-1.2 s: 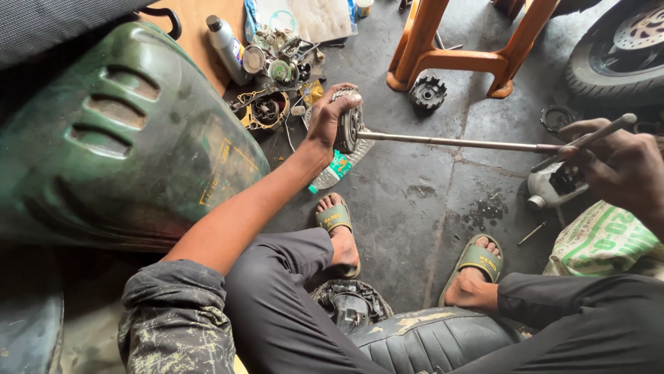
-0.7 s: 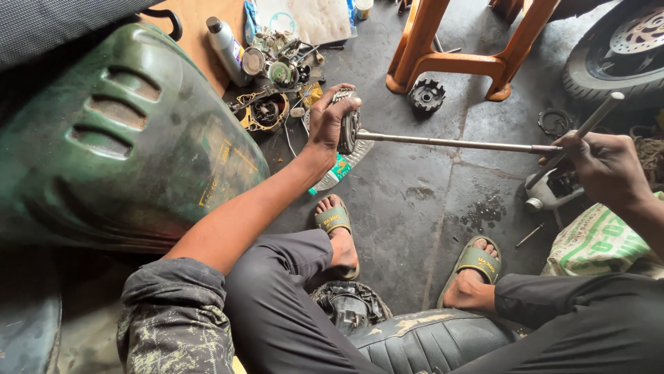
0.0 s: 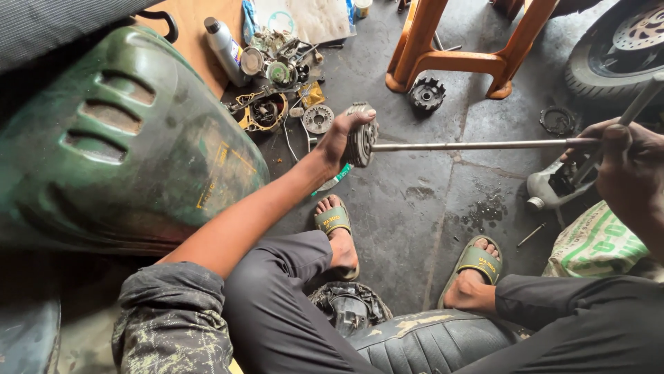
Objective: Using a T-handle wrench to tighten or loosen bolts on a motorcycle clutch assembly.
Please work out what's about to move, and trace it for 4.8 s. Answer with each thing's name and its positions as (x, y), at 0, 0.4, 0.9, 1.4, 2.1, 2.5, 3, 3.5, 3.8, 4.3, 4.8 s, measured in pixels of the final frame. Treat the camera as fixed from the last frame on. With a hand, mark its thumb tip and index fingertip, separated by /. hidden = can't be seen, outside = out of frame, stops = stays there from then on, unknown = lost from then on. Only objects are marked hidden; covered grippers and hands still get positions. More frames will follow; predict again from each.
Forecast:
round metal clutch assembly: (360, 136) (367, 138) (358, 119) (389, 96) (323, 101) (341, 112) (346, 121) (353, 124) (358, 121) (351, 120) (351, 120)
long steel T-handle wrench: (498, 144) (505, 146) (499, 131) (473, 167) (474, 138) (474, 142) (476, 150) (477, 147) (483, 147) (478, 133) (481, 122)
left hand: (370, 111)/(370, 120) (379, 121)/(381, 104) (370, 110)/(366, 83) (404, 122)/(425, 82) (327, 89)/(327, 63) (343, 102)/(348, 75) (351, 110)/(359, 90) (362, 118)/(367, 93) (371, 123)/(373, 92) (367, 116)/(363, 89) (360, 103)/(359, 90)
right hand: (609, 121)/(581, 144) (634, 122)/(597, 148) (644, 121)/(597, 136) (542, 129)/(532, 149) (547, 158)/(539, 154) (534, 170)/(536, 151) (536, 179)/(531, 152) (534, 156)/(533, 161) (544, 137)/(539, 151) (577, 115)/(553, 132) (587, 119)/(592, 110)

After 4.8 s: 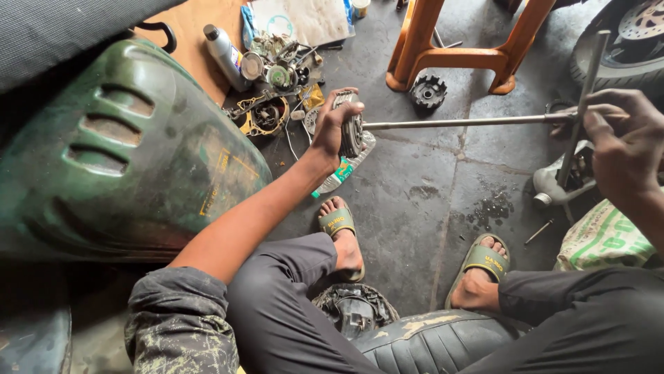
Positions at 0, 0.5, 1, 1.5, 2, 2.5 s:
round metal clutch assembly: (350, 124) (349, 132) (357, 137) (358, 134) (356, 131) (354, 129)
long steel T-handle wrench: (479, 122) (483, 140) (492, 151) (494, 153) (488, 150) (487, 150)
left hand: (357, 107)/(356, 94) (349, 106)/(358, 93) (361, 111)/(371, 100) (369, 123)/(372, 100) (363, 123)/(366, 96) (363, 122)/(365, 95)
right hand: (586, 114)/(591, 106) (558, 153)/(568, 116) (563, 171)/(562, 146) (560, 169)/(566, 156) (542, 162)/(560, 156) (542, 165)/(561, 159)

